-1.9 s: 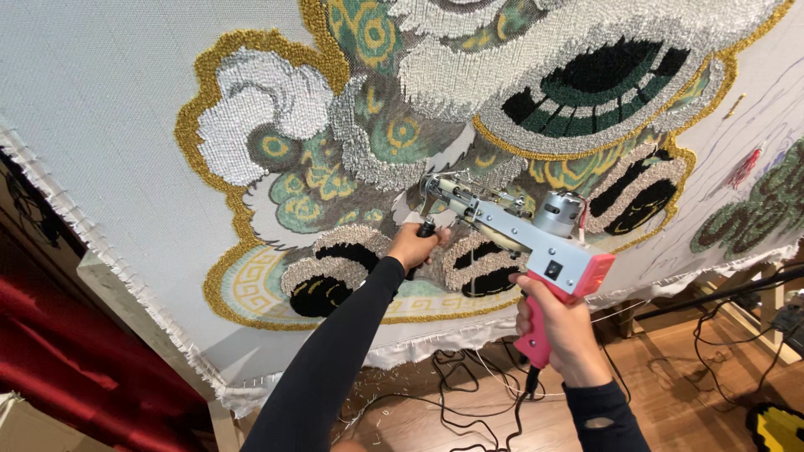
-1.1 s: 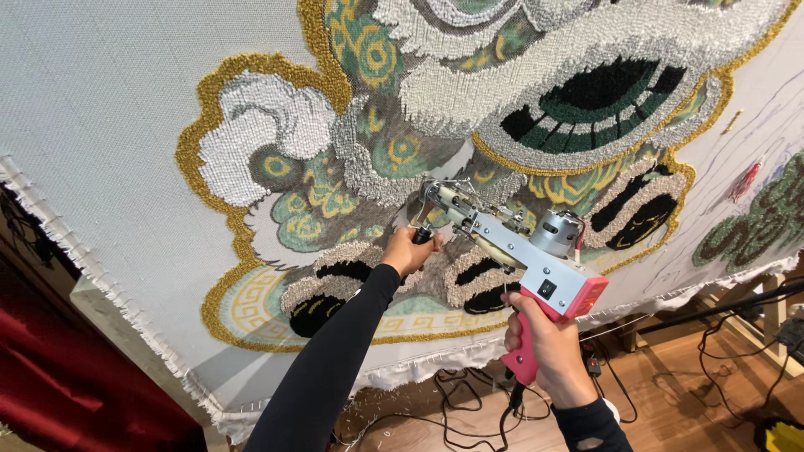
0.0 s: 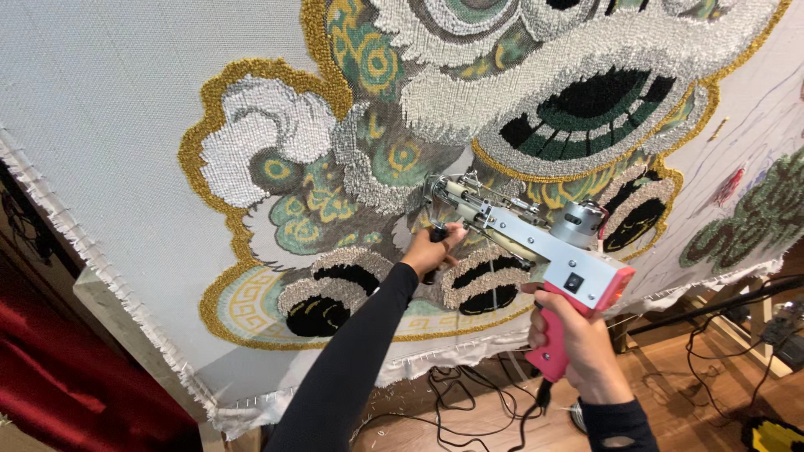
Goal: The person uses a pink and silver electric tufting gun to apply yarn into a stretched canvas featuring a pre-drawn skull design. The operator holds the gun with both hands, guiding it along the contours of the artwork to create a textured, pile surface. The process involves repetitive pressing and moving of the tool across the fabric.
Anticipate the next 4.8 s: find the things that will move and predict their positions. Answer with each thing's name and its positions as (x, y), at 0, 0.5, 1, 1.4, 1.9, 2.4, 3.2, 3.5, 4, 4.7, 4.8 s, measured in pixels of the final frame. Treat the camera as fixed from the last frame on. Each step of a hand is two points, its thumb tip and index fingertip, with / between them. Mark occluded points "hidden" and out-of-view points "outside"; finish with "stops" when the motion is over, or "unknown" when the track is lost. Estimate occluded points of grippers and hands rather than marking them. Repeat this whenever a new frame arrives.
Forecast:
pink and silver tufting gun: (543, 249) (607, 265) (579, 275) (570, 271) (547, 259) (511, 261) (513, 252) (520, 247) (565, 259) (573, 282) (569, 282)
left hand: (462, 233)/(458, 230) (510, 247)/(511, 256) (491, 268)/(493, 272) (482, 271)/(484, 274) (466, 255)/(463, 259) (444, 238)/(443, 246) (442, 228)/(437, 232) (447, 223)/(442, 229) (489, 240)/(483, 239) (487, 265)/(486, 270) (486, 268)/(484, 277)
right hand: (541, 296)/(528, 291) (621, 323)/(590, 313) (596, 332)/(569, 325) (585, 325)/(559, 320) (554, 310)/(539, 307) (508, 304)/(507, 310) (506, 295)/(502, 301) (510, 293)/(504, 298) (577, 317)/(565, 309) (588, 342)/(562, 333) (585, 342)/(558, 334)

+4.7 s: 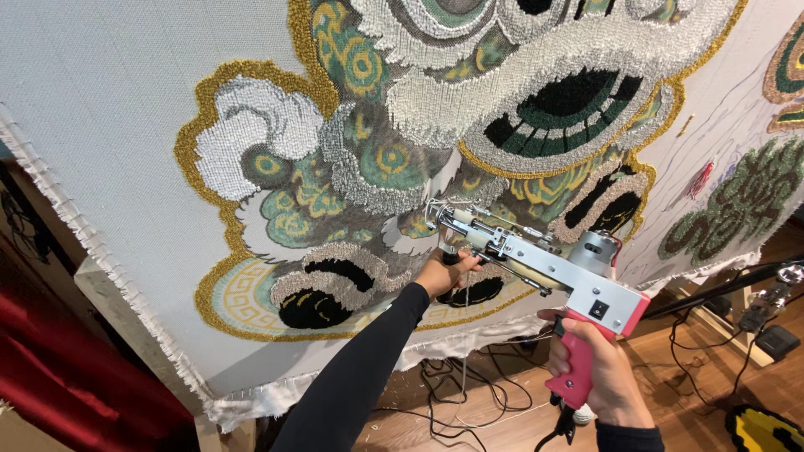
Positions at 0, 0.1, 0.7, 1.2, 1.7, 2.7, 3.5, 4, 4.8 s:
pink and silver tufting gun: (555, 270) (551, 270) (547, 268) (536, 252) (495, 249) (519, 244) (565, 270) (550, 262) (506, 243)
left hand: (475, 257)/(474, 262) (474, 260)/(473, 269) (471, 262)/(470, 263) (464, 250)/(463, 249) (435, 230)/(435, 239) (455, 225)/(453, 215) (485, 253)/(481, 250) (475, 252)/(475, 259) (445, 227)/(432, 230)
right hand: (568, 324)/(544, 317) (565, 324)/(541, 318) (558, 319)/(533, 317) (542, 300)/(523, 299) (492, 292)/(489, 294) (516, 291)/(505, 284) (575, 324)/(553, 316) (556, 310)/(535, 308) (508, 282)/(502, 285)

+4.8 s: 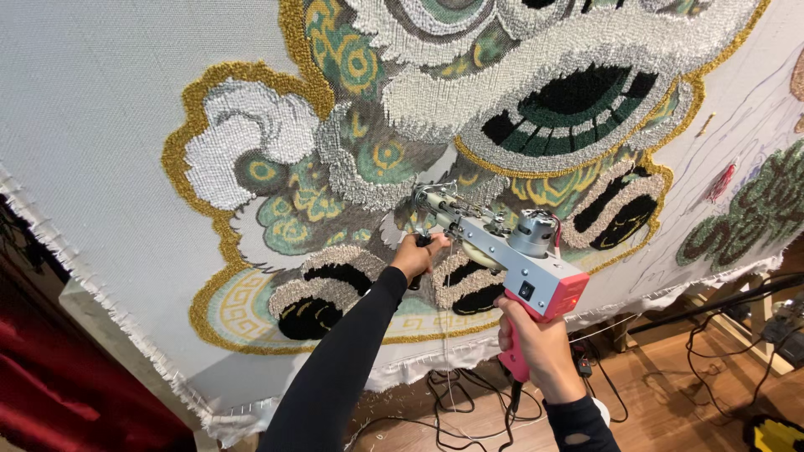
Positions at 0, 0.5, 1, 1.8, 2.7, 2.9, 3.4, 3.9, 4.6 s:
pink and silver tufting gun: (505, 256) (513, 250) (541, 262) (593, 289) (569, 280) (562, 277) (554, 270) (515, 257) (559, 277)
left hand: (442, 238)/(430, 241) (447, 227)/(439, 236) (471, 238)/(467, 239) (508, 265)/(502, 263) (482, 271)/(487, 276) (478, 273)/(481, 279) (474, 262)/(476, 266) (456, 244)/(457, 252) (477, 264)/(476, 271)
right hand: (505, 301)/(499, 304) (510, 293)/(505, 298) (542, 312)/(528, 303) (603, 351)/(585, 339) (584, 339)/(562, 332) (575, 336)/(553, 330) (560, 324)/(539, 319) (514, 307)/(508, 301) (570, 335)/(548, 327)

